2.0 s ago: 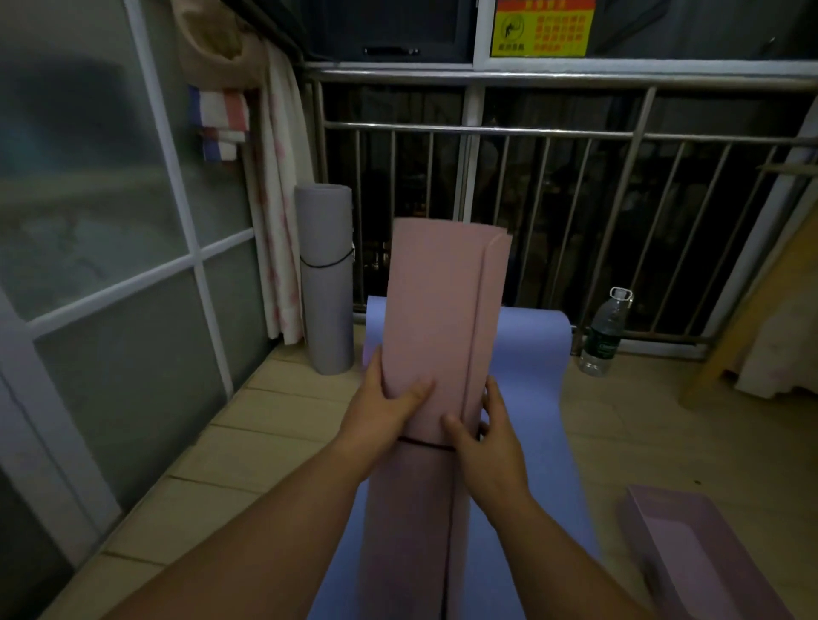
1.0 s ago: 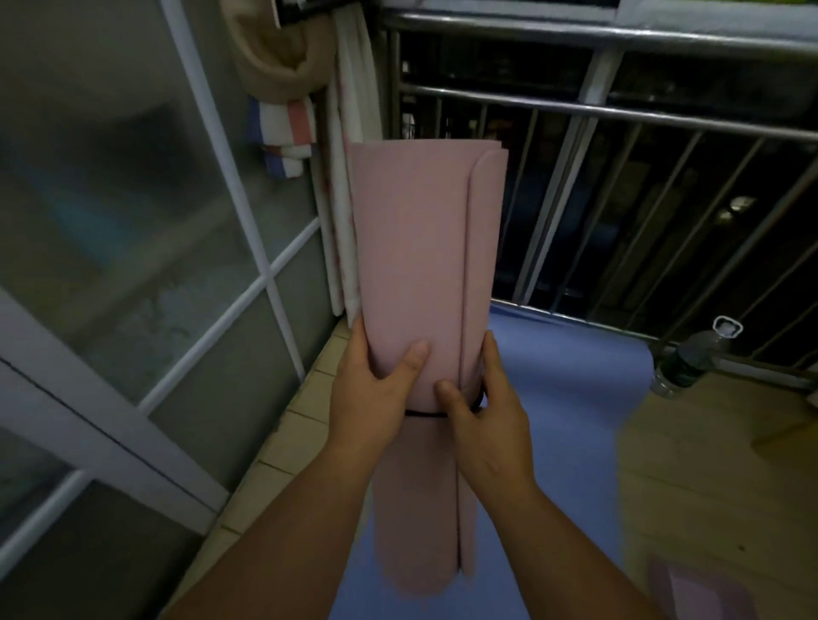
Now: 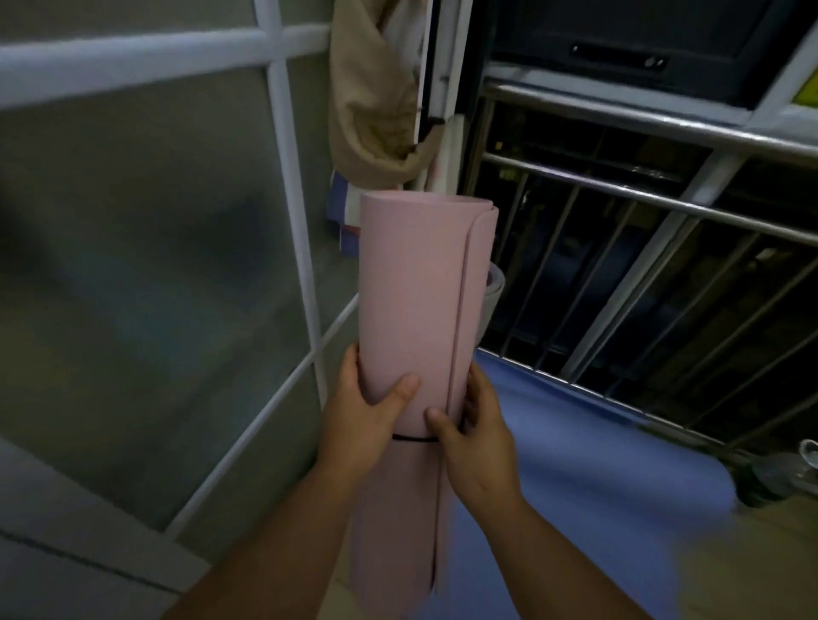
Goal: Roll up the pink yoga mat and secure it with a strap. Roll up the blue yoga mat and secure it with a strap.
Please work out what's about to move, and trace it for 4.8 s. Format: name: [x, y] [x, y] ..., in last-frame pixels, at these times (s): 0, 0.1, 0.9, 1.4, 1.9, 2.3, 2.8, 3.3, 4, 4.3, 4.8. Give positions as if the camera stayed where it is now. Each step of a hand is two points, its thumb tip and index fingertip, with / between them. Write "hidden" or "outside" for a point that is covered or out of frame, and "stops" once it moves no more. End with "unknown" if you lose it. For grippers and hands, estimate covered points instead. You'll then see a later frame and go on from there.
pink yoga mat: [412, 415] [403, 390] [384, 393] [387, 383] [394, 375] stops
left hand: [419, 376]/[379, 332] [416, 351]/[379, 318] [406, 341]/[380, 328] [393, 366]/[387, 349] [402, 360]/[393, 343] [375, 431]/[370, 396] [450, 594]/[453, 545] outside outside outside outside
right hand: [431, 407]/[471, 355] [424, 379]/[453, 336] [415, 359]/[425, 337] [427, 365]/[420, 351] [440, 363]/[434, 346] [448, 442]/[444, 408] outside/[541, 573] outside outside outside outside

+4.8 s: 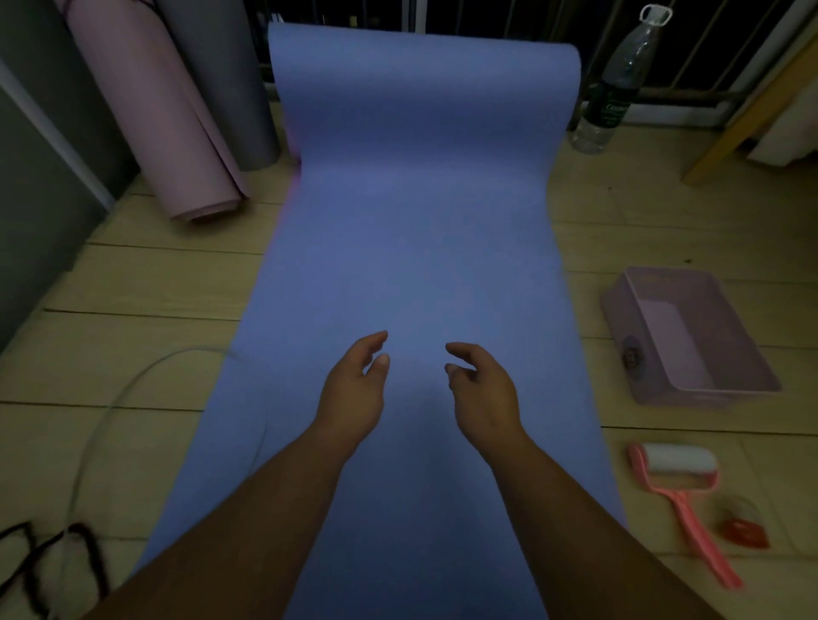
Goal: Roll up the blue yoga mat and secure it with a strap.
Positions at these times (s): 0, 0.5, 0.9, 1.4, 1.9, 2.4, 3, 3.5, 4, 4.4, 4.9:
blue yoga mat: [415, 307] [415, 307] [415, 307] [415, 307] [416, 301] [421, 262] [427, 241] [420, 238] [417, 235] [417, 237] [413, 248]
left hand: [382, 353]/[386, 329] [383, 367]/[386, 346] [358, 404]/[360, 382] [364, 605]/[369, 535] [356, 578]/[369, 562] [342, 427]/[357, 405] [399, 415]/[434, 321] [371, 394]/[359, 351] [341, 361]/[353, 332] [367, 435]/[388, 326] [368, 437]/[379, 364]
right hand: [455, 363]/[447, 343] [450, 383]/[442, 366] [419, 454]/[416, 445] outside/[424, 557] [404, 614]/[416, 599] [414, 476]/[415, 390] [482, 393]/[486, 349] [441, 403]/[441, 329] [426, 432]/[420, 302] [463, 402]/[454, 354] [451, 425]/[444, 350]

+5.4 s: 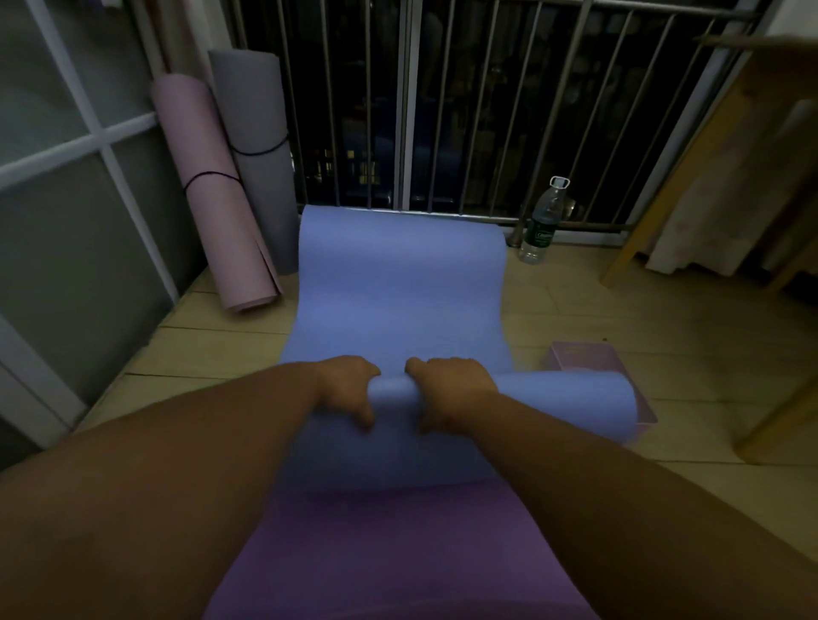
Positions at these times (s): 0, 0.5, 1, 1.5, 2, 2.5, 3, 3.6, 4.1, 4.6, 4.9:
blue yoga mat: [401, 335] [400, 374] [401, 384] [399, 396] [396, 407] [396, 415] stops
left hand: [371, 422]/[379, 388] [377, 502]/[384, 470] [382, 526]/[398, 462] [375, 578]/[391, 512] [368, 605]/[382, 547] outside/[383, 577] outside/[385, 592] [389, 619]/[378, 600] [386, 599]/[379, 573] [365, 617]/[370, 579] [364, 608]/[373, 547]
right hand: [418, 425]/[412, 373] [424, 509]/[416, 451] [424, 515]/[422, 469] [412, 562]/[414, 513] [405, 586]/[405, 539] outside/[405, 571] outside/[401, 590] [401, 604]/[407, 579] outside/[409, 578] outside/[407, 570] [401, 599]/[401, 547]

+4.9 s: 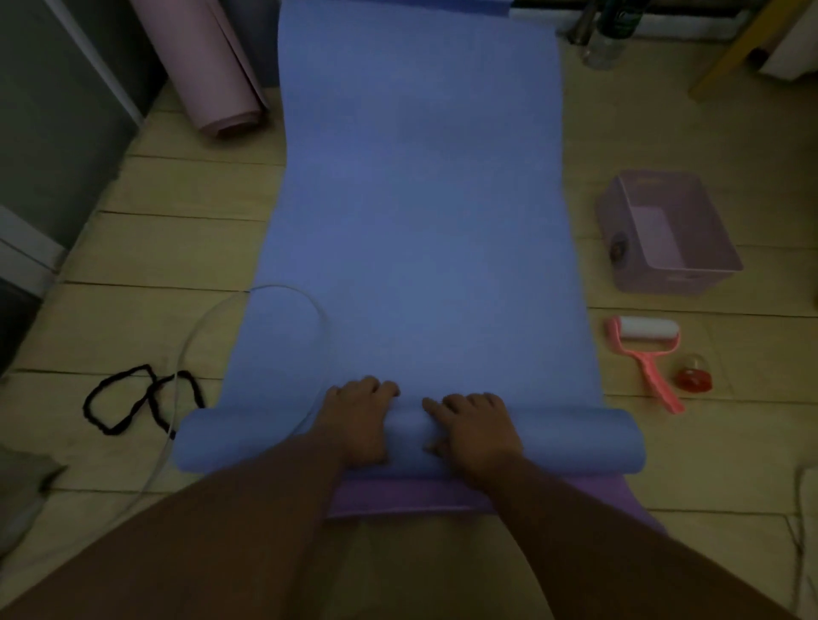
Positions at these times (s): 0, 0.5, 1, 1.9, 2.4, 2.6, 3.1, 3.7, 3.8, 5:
blue yoga mat: [419, 256] [418, 270] [418, 274] [413, 253] [413, 259] [412, 256] stops
left hand: [387, 446]/[394, 393] [394, 427]/[398, 397] [401, 460]/[396, 409] [391, 421]/[396, 387] [394, 448]/[392, 393] [396, 447]/[399, 382] [392, 438]/[396, 389] [392, 427]/[390, 386] [394, 420]/[395, 381] [396, 428]/[400, 378]
right hand: [424, 440]/[424, 394] [440, 433]/[430, 389] [444, 454]/[429, 416] [436, 456]/[431, 386] [423, 455]/[416, 386] [435, 446]/[423, 382] [426, 447]/[418, 373] [423, 431]/[425, 378] [428, 455]/[427, 380] [431, 452]/[422, 372]

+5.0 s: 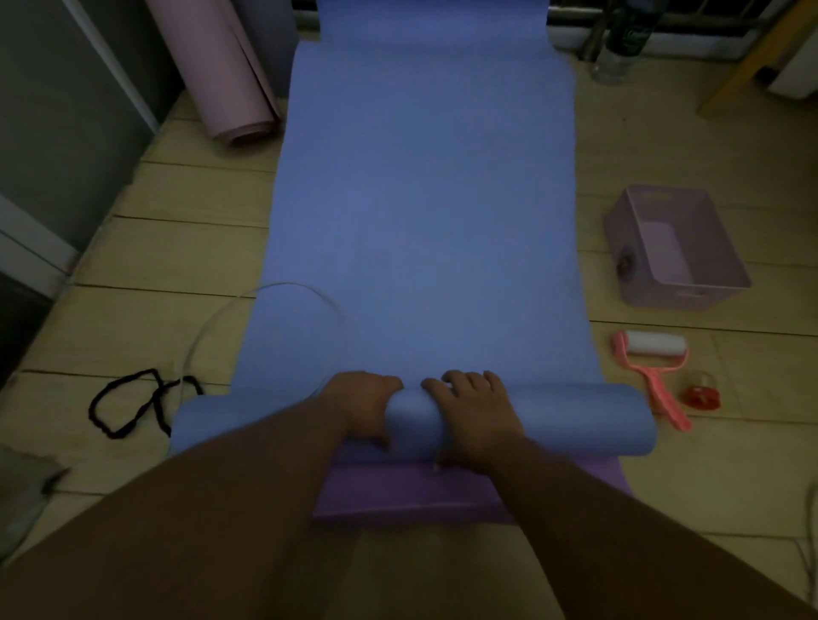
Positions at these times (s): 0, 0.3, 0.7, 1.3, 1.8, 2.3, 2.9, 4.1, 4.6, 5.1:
blue yoga mat: [422, 262] [422, 263] [419, 261] [419, 260] [422, 263] [427, 259] [427, 252] [431, 288] [433, 284] [428, 293]
left hand: [400, 440]/[405, 388] [382, 482]/[388, 392] [400, 450]/[399, 379] [399, 441]/[397, 380] [398, 434]/[394, 379] [398, 428]/[395, 384] [387, 416]/[392, 378] [403, 468]/[387, 397] [385, 415]/[389, 384] [409, 441]/[399, 382]
right hand: [435, 465]/[427, 383] [437, 438]/[433, 403] [433, 447]/[427, 389] [425, 434]/[423, 387] [437, 454]/[430, 380] [434, 434]/[428, 374] [426, 439]/[431, 355] [437, 456]/[430, 370] [438, 447]/[435, 371] [444, 429]/[436, 368]

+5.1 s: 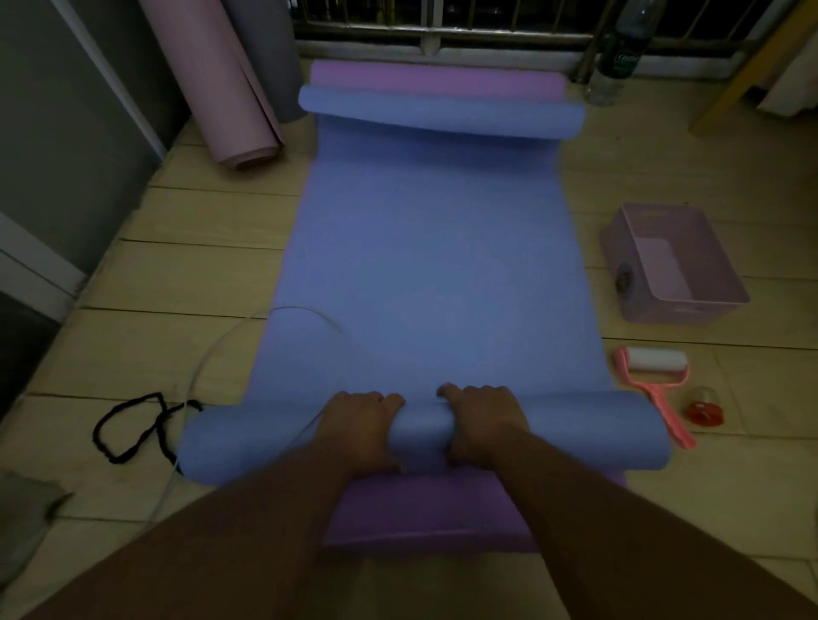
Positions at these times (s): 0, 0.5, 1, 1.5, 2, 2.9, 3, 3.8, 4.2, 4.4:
left hand: [411, 462]/[401, 402] [413, 464]/[398, 400] [409, 471]/[402, 404] [412, 467]/[404, 389] [405, 454]/[401, 405] [413, 459]/[405, 387] [413, 473]/[400, 390] [411, 443]/[403, 392] [411, 458]/[398, 395] [410, 439]/[403, 393]
right hand: [447, 450]/[438, 388] [451, 434]/[441, 390] [442, 443]/[437, 409] [448, 455]/[441, 394] [444, 459]/[436, 387] [460, 432]/[451, 394] [460, 438]/[451, 401] [444, 439]/[446, 379] [441, 440]/[438, 389] [434, 444]/[438, 376]

